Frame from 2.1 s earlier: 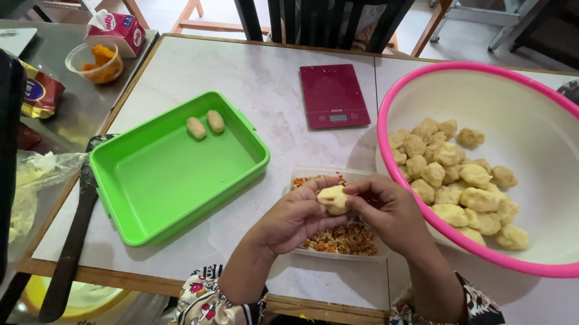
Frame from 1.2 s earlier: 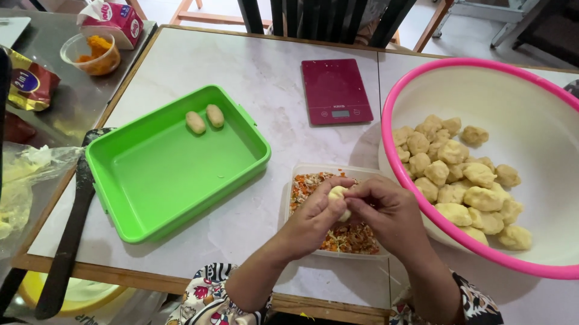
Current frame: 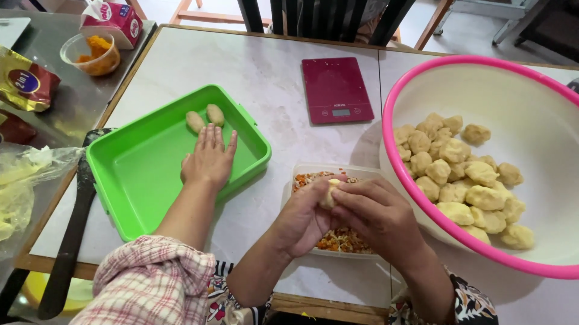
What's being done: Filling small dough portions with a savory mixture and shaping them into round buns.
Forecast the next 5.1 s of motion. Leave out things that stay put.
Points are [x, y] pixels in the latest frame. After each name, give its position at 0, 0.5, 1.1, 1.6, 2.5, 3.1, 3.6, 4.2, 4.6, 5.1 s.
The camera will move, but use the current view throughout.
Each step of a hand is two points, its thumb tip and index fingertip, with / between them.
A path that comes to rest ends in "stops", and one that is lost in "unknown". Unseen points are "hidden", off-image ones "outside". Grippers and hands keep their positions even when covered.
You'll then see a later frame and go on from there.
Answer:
pale yellow dough portion: [331, 192] [336, 195] [333, 194] [338, 202] [339, 207] [339, 210] [341, 208] [339, 213] [347, 199] [328, 199]
left hand: [327, 183]/[345, 179] [345, 204]/[353, 186] [327, 179]/[346, 176] [333, 205]/[347, 184] [334, 192]/[353, 189] [337, 200]/[354, 186] [342, 197]/[348, 191] [345, 214]/[358, 200] [339, 198]/[359, 192] [336, 190]/[323, 189]
right hand: [330, 205]/[328, 195] [344, 210]/[345, 205] [350, 205]/[342, 183] [352, 206]/[341, 194] [348, 209]/[345, 203] [357, 213]/[344, 185] [351, 207]/[343, 203] [352, 214]/[347, 212] [364, 196]/[352, 190] [372, 200]/[354, 176]

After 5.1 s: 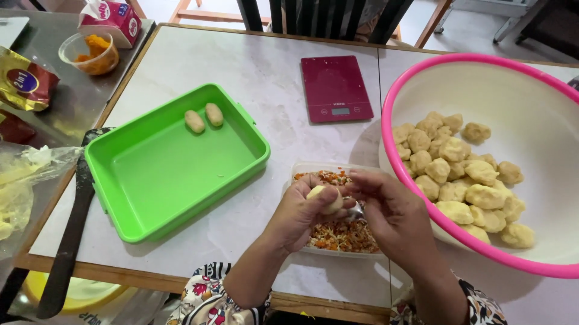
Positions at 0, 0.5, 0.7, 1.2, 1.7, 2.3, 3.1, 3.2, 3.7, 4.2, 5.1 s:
pale yellow dough portion: [326, 199] [313, 186] [332, 199] [348, 199] [366, 199] [339, 195] [341, 195] [333, 195] [331, 187] [332, 201] [336, 211]
left hand: [334, 189]/[321, 188] [306, 169]/[318, 173] [318, 176]/[343, 176] [273, 171]/[317, 163] [342, 206]/[343, 170] [331, 195]/[343, 167] [340, 200]/[350, 173] [344, 201]/[349, 176] [327, 189]/[334, 167] [327, 188]/[347, 178] [333, 204]/[348, 185]
right hand: [370, 199]/[351, 175] [365, 199]/[345, 188] [323, 222]/[322, 175] [393, 181]/[381, 198] [379, 188]/[362, 155] [349, 201]/[340, 175] [353, 192]/[351, 177] [343, 194]/[342, 181] [337, 195]/[339, 174] [341, 197]/[333, 185] [345, 199]/[331, 181]

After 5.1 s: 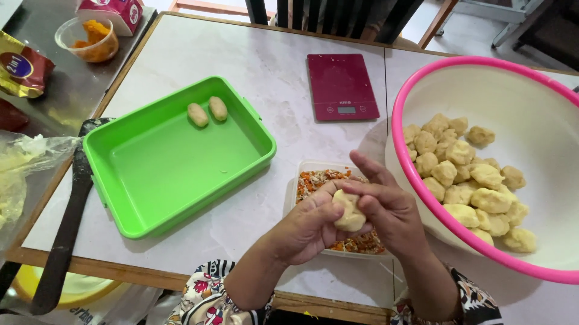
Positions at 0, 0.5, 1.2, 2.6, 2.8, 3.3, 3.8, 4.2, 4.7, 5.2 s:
pale yellow dough portion: [348, 211] [343, 205] [340, 210] [372, 218] [378, 215] [406, 234] [395, 226] [369, 202] [359, 189] [356, 188]
left hand: [345, 204]/[359, 185] [341, 215]/[353, 184] [344, 201]/[364, 193] [343, 212]/[365, 147] [339, 209]/[362, 147] [324, 172]/[356, 119] [402, 254]/[381, 197] [370, 188]/[365, 186] [356, 191]/[362, 175] [348, 186]/[360, 164]
right hand: [359, 199]/[345, 180] [361, 217]/[349, 171] [355, 207]/[343, 182] [426, 271]/[395, 179] [418, 236]/[393, 158] [485, 229]/[436, 146] [476, 203]/[433, 141] [382, 201]/[365, 180] [371, 196]/[366, 180] [380, 196]/[365, 169]

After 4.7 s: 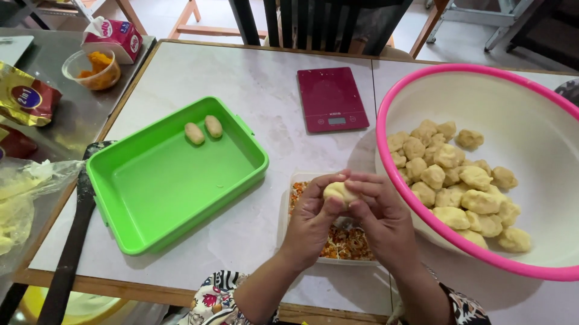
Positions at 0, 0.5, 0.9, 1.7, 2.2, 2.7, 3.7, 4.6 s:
pale yellow dough portion: [340, 196] [339, 195] [334, 211] [331, 211] [332, 212] [333, 214] [327, 198] [364, 243]
left hand: [337, 198]/[343, 182] [331, 194]/[343, 172] [340, 200]/[350, 197] [328, 195]/[348, 200] [331, 195]/[347, 197] [339, 211]/[352, 202] [316, 188]/[327, 180] [353, 279]/[362, 191]
right hand: [353, 202]/[347, 187] [359, 202]/[345, 177] [342, 206]/[340, 194] [343, 212]/[341, 206] [352, 227]/[344, 195] [349, 220]/[352, 214] [351, 204]/[352, 163] outside/[341, 219]

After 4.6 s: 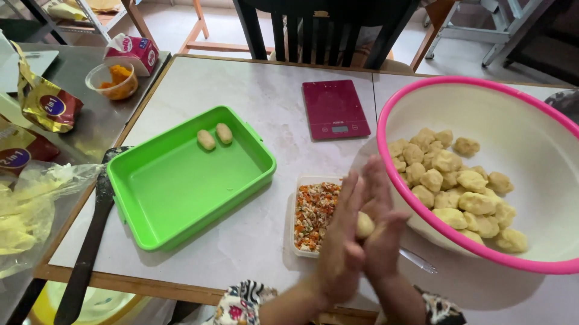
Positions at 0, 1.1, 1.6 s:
pale yellow dough portion: [364, 225] [333, 228] [345, 224]
left hand: [354, 250]/[361, 181] [291, 199]/[326, 138] [314, 235]/[344, 169]
right hand: [346, 297]/[343, 208] [355, 324]/[347, 223] [379, 212]/[363, 184]

